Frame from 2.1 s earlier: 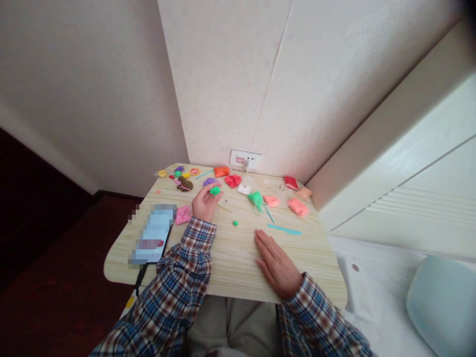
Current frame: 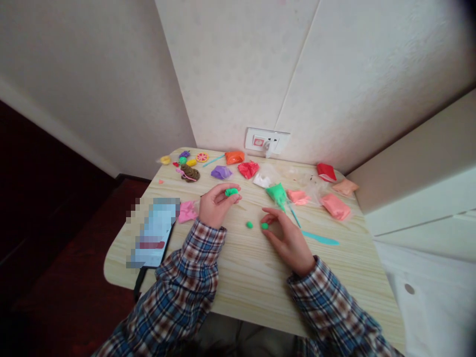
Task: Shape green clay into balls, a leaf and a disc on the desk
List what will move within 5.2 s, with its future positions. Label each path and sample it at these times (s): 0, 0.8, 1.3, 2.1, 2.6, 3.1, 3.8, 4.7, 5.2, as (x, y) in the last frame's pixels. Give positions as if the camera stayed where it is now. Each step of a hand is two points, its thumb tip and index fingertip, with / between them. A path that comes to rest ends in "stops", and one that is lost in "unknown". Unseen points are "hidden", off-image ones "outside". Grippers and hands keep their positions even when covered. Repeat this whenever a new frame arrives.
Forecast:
larger green clay ball: (265, 226) (256, 237) stops
small green clay piece: (231, 191) (252, 209) (265, 220) (268, 222) (268, 219) (268, 219) (270, 225) (347, 213) (291, 227)
left hand: (242, 196)/(237, 188) (260, 210)/(253, 207) (271, 223)/(259, 214) (269, 225)/(256, 218) (267, 222)/(258, 214) (266, 226)/(258, 214) (269, 226)/(259, 220) (248, 206)/(249, 202) (250, 232)/(254, 228)
right hand: (264, 227)/(262, 209) (261, 226)/(265, 211) (261, 225)/(263, 216) (262, 227)/(262, 219) (268, 223)/(263, 217) (265, 222)/(264, 218) (263, 225)/(266, 225) (350, 208)/(324, 209) (293, 222)/(282, 225)

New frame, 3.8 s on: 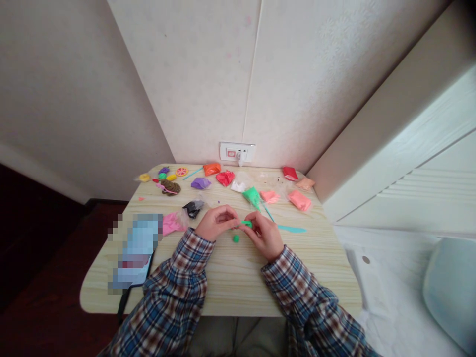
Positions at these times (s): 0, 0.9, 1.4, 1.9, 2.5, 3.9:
small green clay piece: (247, 224) (303, 204) (264, 223) (262, 225) hidden hidden
left hand: (244, 224)/(237, 221) (226, 210)/(227, 207) (230, 234)/(234, 229) (239, 240)/(242, 239) (240, 306)/(239, 266) (220, 285)/(233, 261)
right hand: (240, 225)/(244, 225) (304, 200)/(287, 204) (264, 218)/(257, 223) (262, 227)/(258, 225) (258, 272)/(251, 248) (268, 276)/(256, 254)

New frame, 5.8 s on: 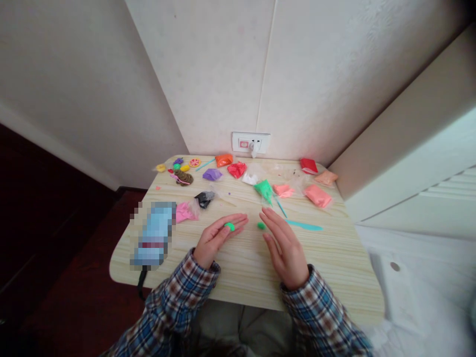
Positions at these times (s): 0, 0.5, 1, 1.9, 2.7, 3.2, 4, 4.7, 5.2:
larger green clay ball: (230, 227) hidden hidden hidden (259, 213) (250, 217) stops
small green clay piece: (261, 226) hidden hidden hidden hidden hidden (237, 232) (245, 233) (252, 234)
left hand: (235, 228)/(244, 219) (212, 225)/(235, 206) (236, 207)/(267, 195) (239, 207)/(262, 196) (196, 192)/(208, 179) (207, 199)/(212, 193) (212, 204)/(223, 192) (188, 206)/(211, 186) (237, 211)/(240, 199)
right hand: (264, 233)/(257, 212) (204, 273)/(211, 218) (224, 240)/(229, 198) (230, 228)/(231, 190) (249, 213)/(252, 215) (251, 218)/(246, 216) (243, 236)/(234, 225) (205, 278)/(192, 243) (253, 235)/(250, 225)

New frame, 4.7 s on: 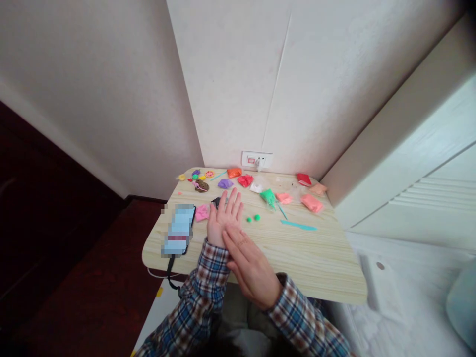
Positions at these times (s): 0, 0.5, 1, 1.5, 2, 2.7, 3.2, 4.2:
small green clay piece: (258, 226) (262, 225) (257, 221) (252, 219) stops
left hand: (214, 203)/(231, 190) (250, 210)/(252, 201) (246, 221)/(248, 218) (243, 222)/(247, 217) (244, 222)/(247, 217) (245, 221)/(246, 217) (243, 222)/(246, 216) (248, 195)/(253, 182)
right hand: (231, 253)/(223, 226) (263, 228)/(261, 220) (256, 222)/(255, 217) (251, 221)/(250, 217) (251, 222)/(250, 216) (252, 221)/(250, 215) (253, 221)/(251, 215) (282, 194)/(281, 196)

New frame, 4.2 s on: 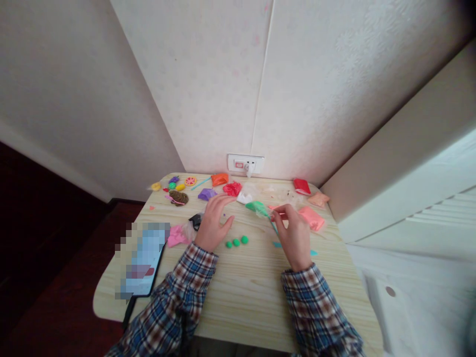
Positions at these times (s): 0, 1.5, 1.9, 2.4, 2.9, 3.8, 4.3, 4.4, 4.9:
plastic bag of green clay: (258, 208) (232, 262) (237, 267) (238, 271) (230, 281) (224, 258) (221, 254) (216, 251) (214, 231)
teal plastic clay knife: (312, 253) (280, 248) (267, 258) (248, 261) (246, 284) (240, 269) (281, 235) (302, 231) (281, 252)
large green clay lump: hidden hidden hidden hidden hidden (234, 245) (281, 217) (306, 214) (270, 240)
left hand: (232, 216)/(238, 199) (243, 254)/(235, 271) (247, 261)/(240, 274) (245, 268)/(239, 278) (236, 286)/(220, 290) (249, 267)/(231, 269) (238, 255)/(226, 263) (236, 251)/(223, 259) (224, 235)/(218, 226)
right hand: (275, 213)/(274, 215) (291, 240)/(292, 241) (273, 258)/(273, 253) (267, 255)/(263, 266) (256, 282)/(254, 300) (246, 269)/(247, 285) (278, 248)/(277, 260) (300, 242)/(295, 252) (286, 253)/(286, 265)

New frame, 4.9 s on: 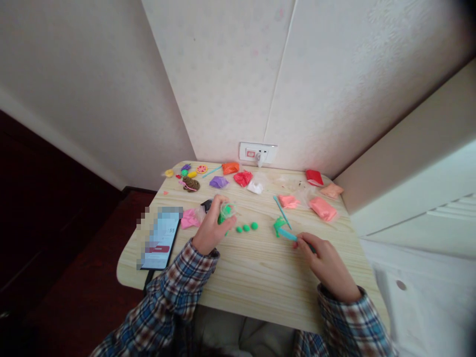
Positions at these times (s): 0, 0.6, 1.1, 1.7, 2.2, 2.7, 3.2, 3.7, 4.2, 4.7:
plastic bag of green clay: (226, 213) (252, 208) (265, 237) (260, 198) (260, 205) (254, 200) stops
teal plastic clay knife: (290, 237) (296, 240) (294, 242) (292, 240) (300, 236) (297, 241) (308, 277) stops
large green clay lump: (279, 226) (277, 228) (276, 227) (274, 227) (274, 227) (275, 221) (279, 232) (265, 246) (250, 256) (273, 262)
left hand: (236, 217)/(230, 208) (261, 218)/(265, 207) (273, 236)/(280, 234) (262, 201)/(262, 198) (260, 199)/(271, 191) (279, 231)/(269, 220) (269, 231)/(274, 230) (270, 248)/(262, 235) (252, 247)/(241, 242) (269, 245)/(260, 251)
right hand: (296, 238)/(294, 250) (298, 240)/(299, 237) (284, 244)/(276, 226) (292, 237)/(289, 234) (293, 233)/(294, 234) (296, 240)/(293, 240) (278, 238)/(275, 225) (255, 250)/(254, 239) (260, 258)/(263, 234) (263, 256)/(263, 252)

